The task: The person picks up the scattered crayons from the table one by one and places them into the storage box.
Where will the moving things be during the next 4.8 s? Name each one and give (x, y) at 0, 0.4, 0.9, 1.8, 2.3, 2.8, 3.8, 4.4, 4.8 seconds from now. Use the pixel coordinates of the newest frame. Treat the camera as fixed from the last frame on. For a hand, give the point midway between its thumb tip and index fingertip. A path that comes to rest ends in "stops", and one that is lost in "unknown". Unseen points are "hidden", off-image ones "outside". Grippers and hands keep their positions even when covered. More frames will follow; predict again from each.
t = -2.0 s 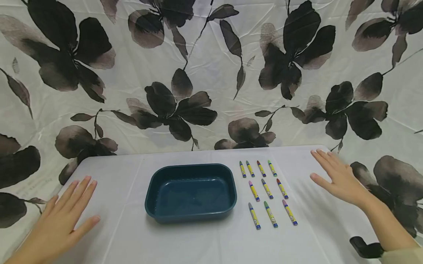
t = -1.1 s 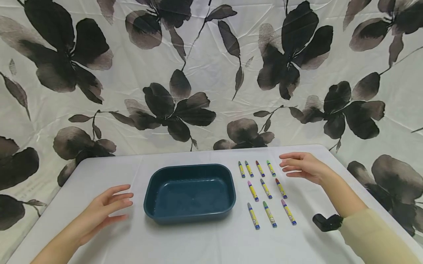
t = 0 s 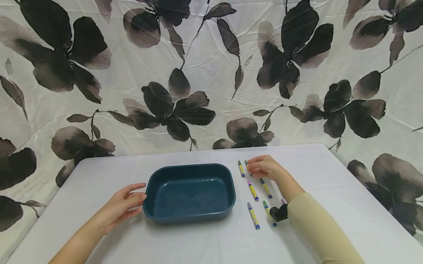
dark green crayon with yellow wrapper: (241, 169) (241, 169) (241, 168) (237, 166) (237, 159) (228, 158) (195, 169) (178, 184) (174, 193)
right hand: (241, 164) (235, 165) (234, 167) (231, 164) (231, 158) (223, 157) (190, 170) (172, 182) (168, 191)

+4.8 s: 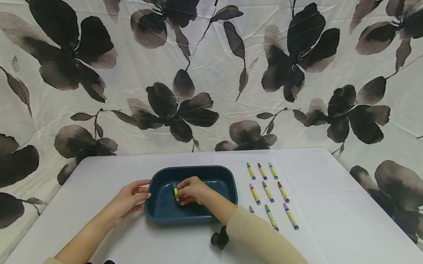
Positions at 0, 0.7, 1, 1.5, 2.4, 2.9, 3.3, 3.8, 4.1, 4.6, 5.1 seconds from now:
dark green crayon with yellow wrapper: (176, 194) (165, 202) (160, 206) stops

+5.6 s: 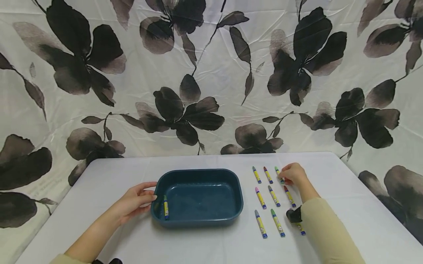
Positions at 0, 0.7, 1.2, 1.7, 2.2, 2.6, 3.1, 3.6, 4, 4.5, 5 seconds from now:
light green crayon with yellow wrapper: (280, 175) (282, 176) (277, 172) (257, 163) (236, 165) (221, 170) (212, 174) (204, 182) (198, 186) (189, 193) (183, 198)
right hand: (273, 174) (274, 175) (269, 170) (250, 161) (229, 162) (215, 168) (206, 172) (198, 179) (191, 183) (183, 191) (177, 196)

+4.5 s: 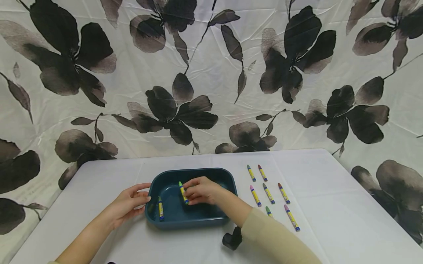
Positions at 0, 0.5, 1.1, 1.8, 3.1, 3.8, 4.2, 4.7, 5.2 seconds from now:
light green crayon with yellow wrapper: (183, 193) (177, 198) (174, 202) (165, 207) stops
right hand: (177, 191) (171, 196) (168, 201) (168, 198) (203, 166) (225, 159) (237, 159) (248, 159) (255, 163)

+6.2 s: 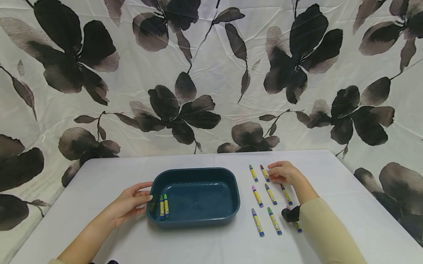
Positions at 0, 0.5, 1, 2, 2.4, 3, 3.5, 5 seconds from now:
reddish-brown crayon with yellow wrapper: (265, 173) (264, 173) (265, 174) (245, 164) (236, 167) (219, 174) (206, 182) (178, 202)
right hand: (261, 169) (257, 172) (257, 171) (237, 162) (228, 164) (211, 171) (198, 179) (171, 200)

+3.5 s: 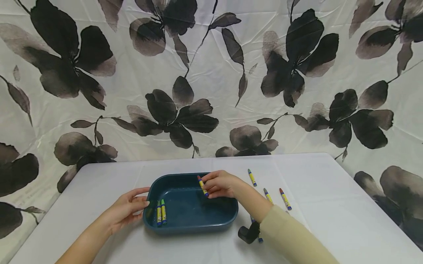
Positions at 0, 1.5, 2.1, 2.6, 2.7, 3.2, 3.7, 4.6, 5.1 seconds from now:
reddish-brown crayon with yellow wrapper: (203, 186) (175, 207) (173, 211) stops
right hand: (196, 183) (168, 205) (168, 204) (177, 190) (181, 186) (207, 167) (227, 163) (245, 171) (243, 174)

